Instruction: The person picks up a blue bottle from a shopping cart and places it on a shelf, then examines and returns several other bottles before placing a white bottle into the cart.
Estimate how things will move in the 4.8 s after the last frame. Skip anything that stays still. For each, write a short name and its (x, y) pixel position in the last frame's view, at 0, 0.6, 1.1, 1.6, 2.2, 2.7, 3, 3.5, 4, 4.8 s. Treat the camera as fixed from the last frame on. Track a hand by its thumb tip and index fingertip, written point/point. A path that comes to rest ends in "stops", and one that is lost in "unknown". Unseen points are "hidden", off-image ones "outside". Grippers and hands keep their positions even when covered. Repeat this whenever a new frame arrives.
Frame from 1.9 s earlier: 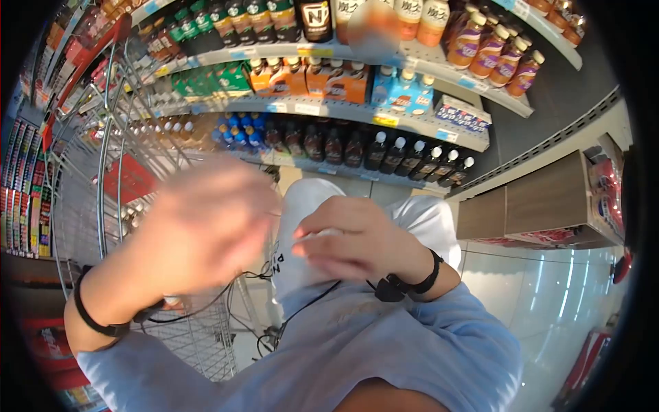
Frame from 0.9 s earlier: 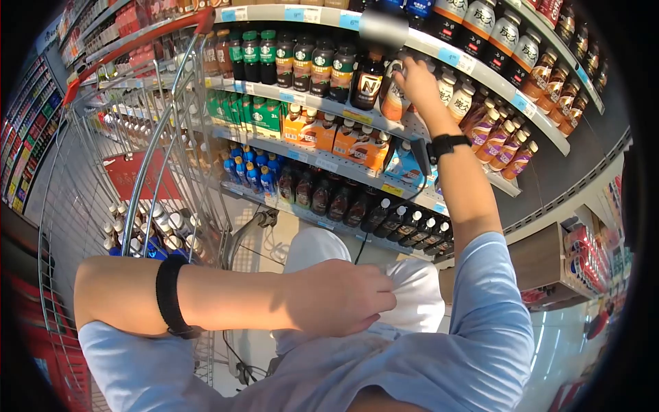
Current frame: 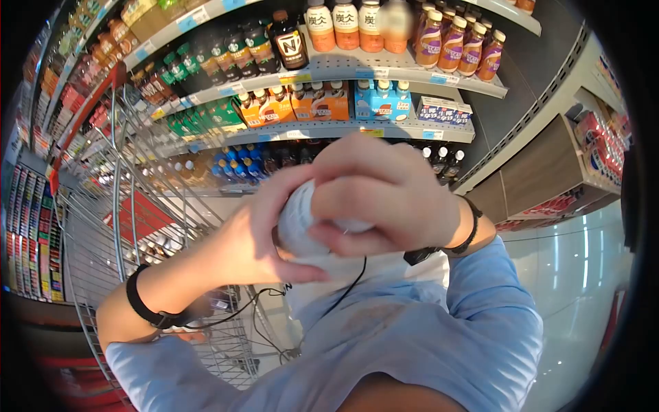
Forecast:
white and orange coffee bottle: (309, 218) (45, 233) (112, 343) (143, 353) (123, 343) stops
white and orange coffee bottle: hidden hidden (168, 323) (168, 323) (168, 323) (166, 325) (162, 330) hidden hidden (147, 324)
white and orange coffee bottle: hidden hidden (172, 318) (172, 318) (172, 318) (172, 318) (172, 318) (170, 320) (161, 326) (155, 319)
left hand: (316, 277)/(322, 173) (20, 213)/(22, 203) (114, 330)/(105, 335) (164, 343)/(152, 353) (149, 326)/(134, 317) (155, 310)/(147, 309) (147, 322)/(143, 323) (165, 299)/(163, 312) (157, 318)/(157, 316) (173, 304)/(170, 298)
right hand: (319, 226)/(317, 210) (286, 377)/(282, 367) (253, 375)/(229, 374) (214, 367)/(191, 362) (220, 360)/(194, 356) (203, 350)/(192, 349) (203, 351)/(193, 351) (209, 351)/(198, 351) (220, 358)/(198, 352) (226, 353)/(204, 348)

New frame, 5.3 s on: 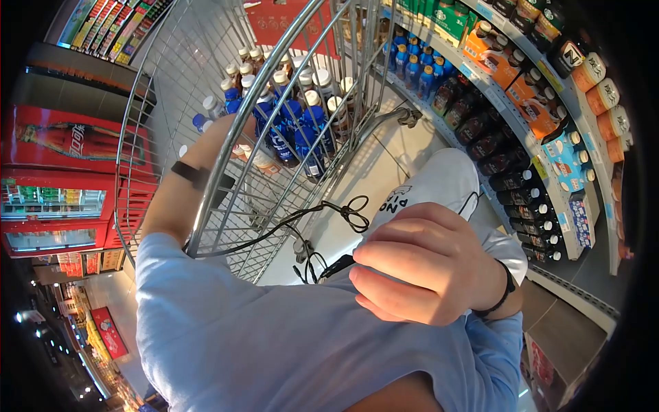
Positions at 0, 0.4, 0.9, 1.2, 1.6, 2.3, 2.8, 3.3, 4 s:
left hand: (257, 120)/(259, 112) (252, 105)/(253, 97) (263, 110)/(264, 100) (269, 112)/(270, 101) (274, 111)/(275, 100) (279, 103)/(293, 87) (277, 103)/(288, 88) (278, 101)/(287, 85) outside
right hand: (366, 287)/(363, 276) (391, 292)/(397, 294) (391, 295)/(400, 292) (389, 290)/(398, 287) (386, 289)/(393, 284) (362, 287)/(363, 278) (371, 287)/(369, 277) (383, 291)/(385, 282) (436, 316)/(453, 316)

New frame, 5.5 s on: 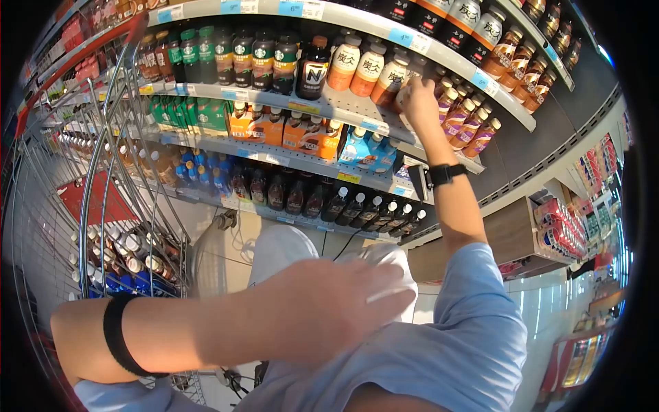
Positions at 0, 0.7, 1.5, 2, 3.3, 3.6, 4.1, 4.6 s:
white and orange coffee bottle: (406, 93) (352, 254) (44, 329) (100, 360) (93, 355) stops
left hand: (367, 316)/(403, 295) (337, 310)/(359, 207) (38, 310)/(28, 307) (103, 347)/(92, 351) (63, 316)/(57, 317) (34, 190)/(32, 173) (329, 334)/(363, 318) (332, 352)/(364, 335)
right hand: (407, 90)/(412, 83) (370, 252)/(385, 217) (245, 394)/outside (215, 395)/(194, 407) (276, 370)/(261, 379) (336, 320)/(324, 317) (398, 96)/(397, 84) (391, 66)/(402, 63)

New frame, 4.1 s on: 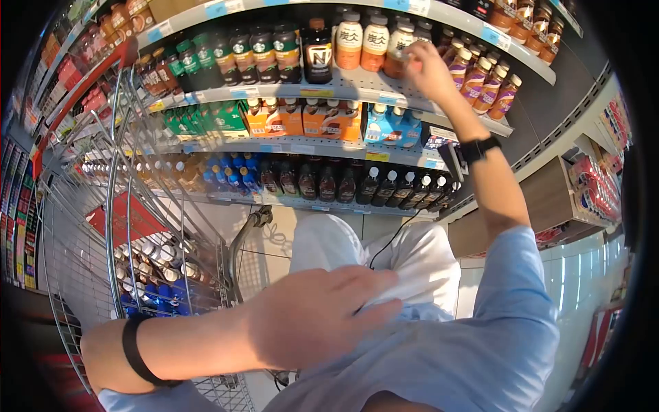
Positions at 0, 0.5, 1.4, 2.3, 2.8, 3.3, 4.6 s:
white and orange coffee bottle: (398, 51) (400, 51) (341, 264) (118, 364) (162, 366) (163, 368) hidden
left hand: (361, 328)/(394, 309) (362, 348)/(395, 328) (353, 306)/(369, 189) (114, 353)/(104, 352) (166, 361)/(153, 361) (169, 366)/(158, 364) (116, 199)/(122, 187)
right hand: (409, 64)/(405, 52) (396, 35)/(407, 30) (348, 305)/(347, 285) outside outside (274, 408)/outside (361, 328)/(354, 326)

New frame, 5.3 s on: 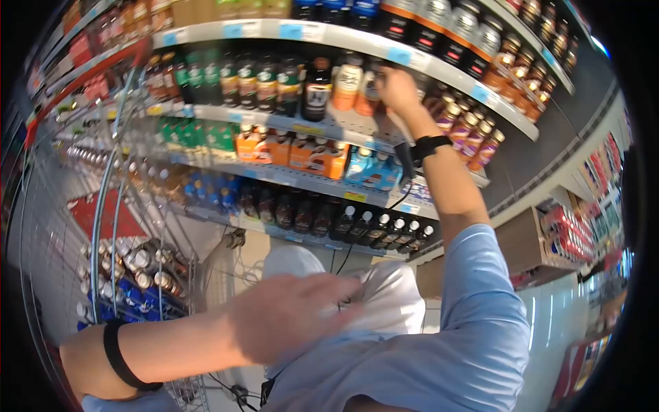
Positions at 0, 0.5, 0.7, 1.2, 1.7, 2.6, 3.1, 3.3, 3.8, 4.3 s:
white and orange coffee bottle: (370, 91) (370, 96) (378, 105) (286, 284) hidden (131, 365) (135, 363) (136, 364) (129, 365) (129, 365)
left hand: (322, 326)/(356, 306) (327, 338)/(360, 317) (311, 307)/(339, 270) (316, 340)/(351, 242) unknown
right hand: (377, 81)/(380, 69) (367, 88)/(374, 79) (374, 110)/(377, 102) (343, 313)/(333, 321) outside (250, 398)/(225, 402) (263, 397)/(241, 399) (274, 401)/(254, 403) (350, 347)/(350, 333) (388, 140)/(385, 134)

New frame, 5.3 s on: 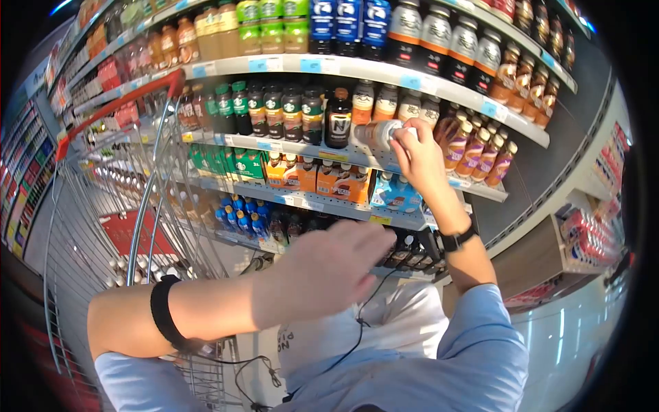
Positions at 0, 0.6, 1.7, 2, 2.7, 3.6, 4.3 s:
white and orange coffee bottle: (379, 134) (325, 182) (173, 363) (177, 360) hidden hidden hidden
white and orange coffee bottle: (429, 112) hidden hidden hidden hidden (442, 123) (432, 126)
left hand: (365, 281)/(388, 236) (336, 274)/(328, 168) (186, 376)/(180, 368) (200, 399)/(196, 393) (156, 374)/(153, 375) (443, 130)/(437, 112) (446, 118)/(439, 98)
right hand: (394, 143)/(397, 135) (396, 283)/(399, 253) outside outside (297, 406)/(284, 408) (457, 312)/(462, 303) (455, 287)/(455, 280)

